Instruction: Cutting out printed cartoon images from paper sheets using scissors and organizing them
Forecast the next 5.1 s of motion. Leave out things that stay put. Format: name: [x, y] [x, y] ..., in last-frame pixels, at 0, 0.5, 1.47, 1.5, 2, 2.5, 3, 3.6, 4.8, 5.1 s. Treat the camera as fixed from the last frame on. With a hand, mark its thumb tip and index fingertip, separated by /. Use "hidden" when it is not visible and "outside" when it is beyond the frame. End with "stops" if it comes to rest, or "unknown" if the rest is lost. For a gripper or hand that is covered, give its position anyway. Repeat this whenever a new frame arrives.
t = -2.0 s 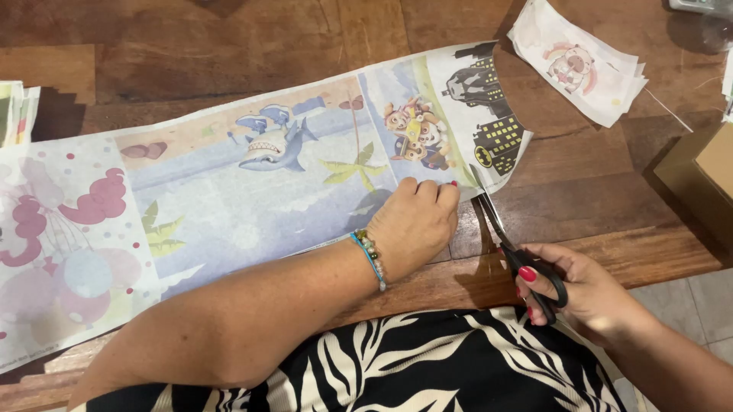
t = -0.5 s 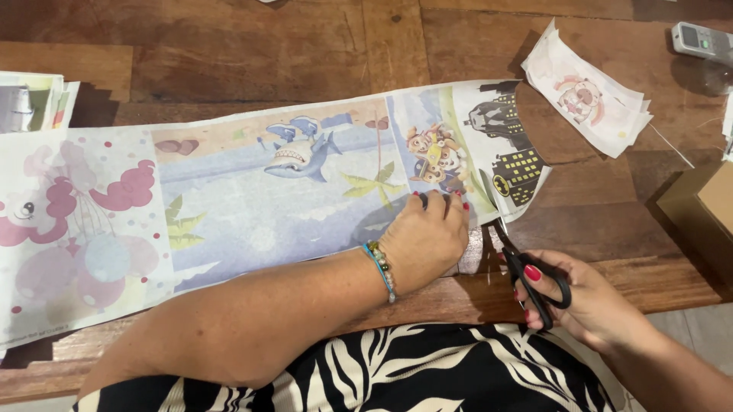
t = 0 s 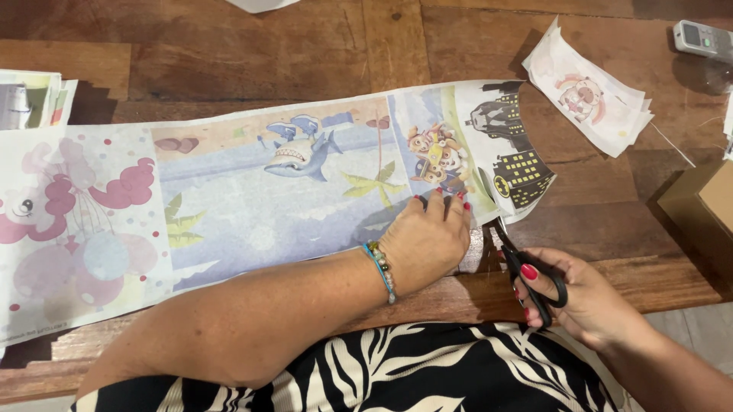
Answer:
black-handled scissors: [510, 251] [510, 251] [506, 234] [505, 234] [504, 233] [507, 230] [506, 220] [506, 220] [512, 214] [513, 213]
right hand: [527, 274]/[516, 262] [524, 274]/[515, 261] [520, 250]/[507, 237] [520, 249]/[507, 237] [518, 249]/[505, 236] [519, 247]/[509, 238] [514, 232]/[507, 219] [511, 231]/[506, 223] [507, 215]/[501, 211] [507, 214]/[502, 209]

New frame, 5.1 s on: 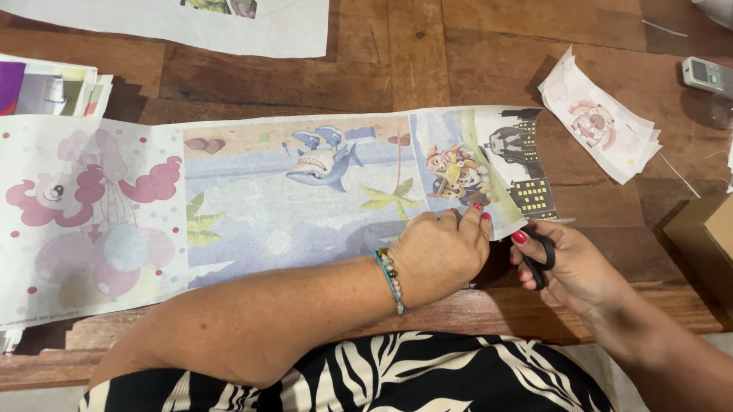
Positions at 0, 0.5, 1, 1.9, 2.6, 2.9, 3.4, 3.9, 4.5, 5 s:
black-handled scissors: [525, 238] [528, 235] [531, 228] [528, 209] [526, 205] [524, 204] [525, 195] [504, 174] [585, 96] [601, 107]
long paper strip with cartoon prints: [258, 203] [257, 203] [257, 204] [256, 203] [256, 206] [256, 206] [243, 210] [220, 207] [229, 197] [246, 202]
Batman paper cutout: hidden hidden hidden hidden hidden hidden hidden [517, 153] [517, 153] [508, 166]
left hand: [476, 242]/[485, 222] [479, 244]/[488, 225] [478, 244]/[489, 225] [479, 241]/[489, 225] [479, 246]/[490, 229] [481, 245]/[490, 228] [483, 249]/[490, 229] [480, 245]/[486, 228] [486, 238]/[464, 228] [510, 143]/[499, 91]
right hand: [518, 239]/[513, 234] [522, 236]/[512, 227] [520, 228]/[511, 221] [523, 210]/[508, 201] [519, 204]/[500, 200] [520, 206]/[497, 199] [521, 197]/[501, 202] [508, 187]/[510, 193] [560, 136]/[581, 98] [572, 145]/[603, 110]

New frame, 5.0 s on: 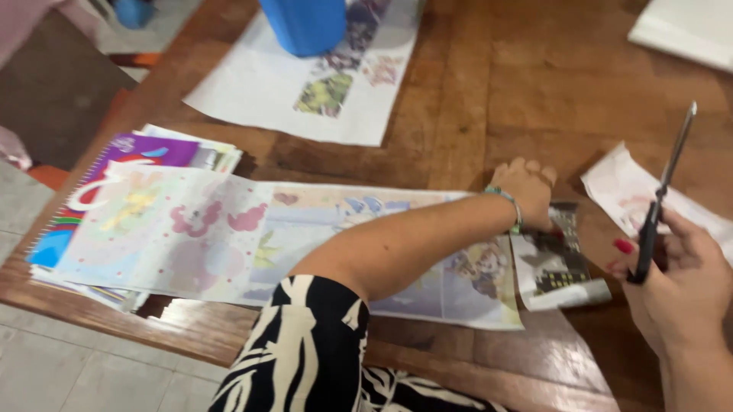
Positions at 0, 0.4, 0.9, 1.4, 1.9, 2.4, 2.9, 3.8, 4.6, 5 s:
black-handled scissors: [656, 208] [684, 224] [602, 231] [593, 234] [598, 241] [590, 244] [581, 243] [549, 259] stops
Batman paper cutout: [555, 257] [566, 266] [511, 279] [500, 273] [524, 295] [499, 290] [481, 288] [442, 223] [448, 231] [448, 232]
left hand: [558, 234]/[549, 183] [563, 219]/[566, 206] [463, 276]/[480, 245] [447, 270]/[446, 180] [533, 278]/[549, 254] [511, 267]/[541, 267] [508, 270]/[543, 264] [463, 202]/[495, 167] [472, 211]/[506, 169] [472, 210]/[505, 169]
right hand: [623, 244]/[661, 212] [645, 243]/[690, 210] [557, 268]/[607, 228] [566, 276]/[582, 239] [568, 282]/[585, 240] [569, 279]/[582, 244] [572, 283]/[572, 246] [558, 313]/[554, 269] stops

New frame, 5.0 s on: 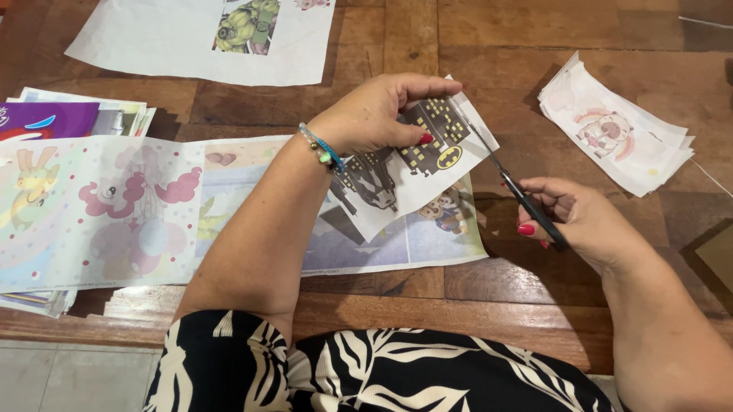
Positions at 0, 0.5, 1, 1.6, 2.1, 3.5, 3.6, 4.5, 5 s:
black-handled scissors: [508, 181] [510, 180] [509, 178] [509, 184] [510, 186] [543, 168] [555, 180] [558, 194] [560, 203]
Batman paper cutout: [408, 166] [409, 164] [409, 162] [415, 184] [419, 185] [425, 189] [432, 186] [488, 133] [524, 120]
left hand: [430, 140]/[461, 89] [432, 139]/[462, 87] [428, 139]/[460, 62] [456, 120]/[446, 140] [457, 122]/[451, 144] [460, 128]/[457, 145] [465, 124]/[465, 143] [440, 66]/[459, 64] [444, 98]/[446, 106]
right hand: [521, 232]/[517, 187] [520, 229]/[515, 186] [519, 228]/[515, 186] [517, 232]/[516, 185] [519, 231]/[517, 184] [558, 208]/[560, 170] [580, 214]/[572, 186] [501, 196]/[505, 183] [577, 148]/[598, 132]

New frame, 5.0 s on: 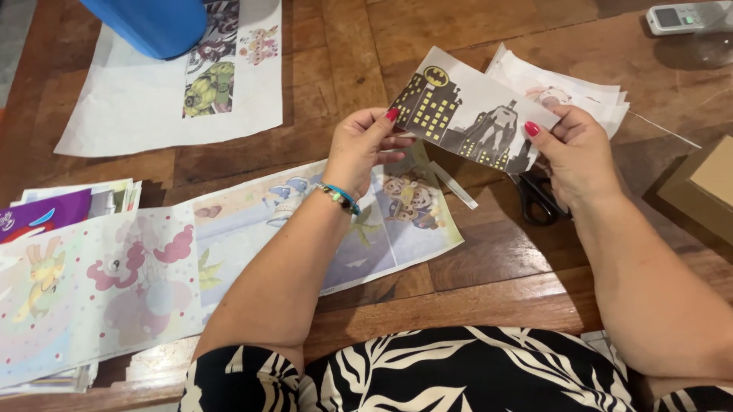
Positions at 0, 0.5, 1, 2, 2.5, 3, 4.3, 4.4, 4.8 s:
black-handled scissors: [523, 185] [523, 185] [523, 185] [523, 185] [523, 185] [523, 185] [399, 335] [391, 335] [381, 326]
long paper strip with cartoon prints: [223, 254] [223, 254] [223, 254] [233, 248] [229, 253] [224, 251] [242, 255] stops
Batman paper cutout: [472, 114] [482, 115] [543, 85] [537, 137] stops
left hand: [394, 113]/[399, 119] [402, 127]/[403, 136] [424, 149]/[412, 115] [325, 297]/[332, 257] [356, 293]/[369, 260] [356, 279]/[368, 262] [382, 285]/[398, 255] stops
right hand: [530, 127]/[545, 108] [547, 110]/[578, 96] [597, 75]/[633, 57] [478, 179]/[475, 161] [476, 177]/[472, 177] [562, 201]/[565, 183] [463, 375]/[460, 353] [454, 369]/[453, 350] [442, 355]/[442, 340]

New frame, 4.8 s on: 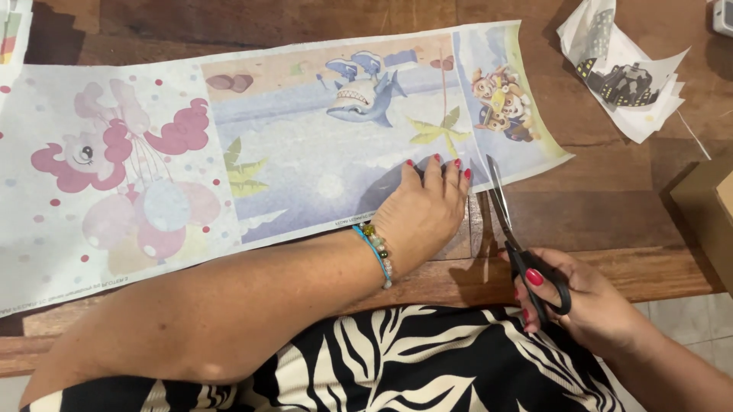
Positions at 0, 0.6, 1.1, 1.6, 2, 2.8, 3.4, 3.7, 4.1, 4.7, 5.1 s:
black-handled scissors: [513, 247] [513, 245] [515, 249] [507, 220] [508, 219] [508, 213] [500, 192] [500, 193] [501, 190] [502, 167] [502, 165]
right hand: [524, 274]/[501, 260] [527, 273]/[505, 259] [526, 275]/[504, 263] [529, 247]/[499, 237] [527, 249]/[501, 238] [529, 239]/[498, 234] [518, 212]/[490, 209] [516, 213]/[490, 211] [521, 209]/[491, 206] [507, 177]/[506, 190] [504, 179]/[504, 194]

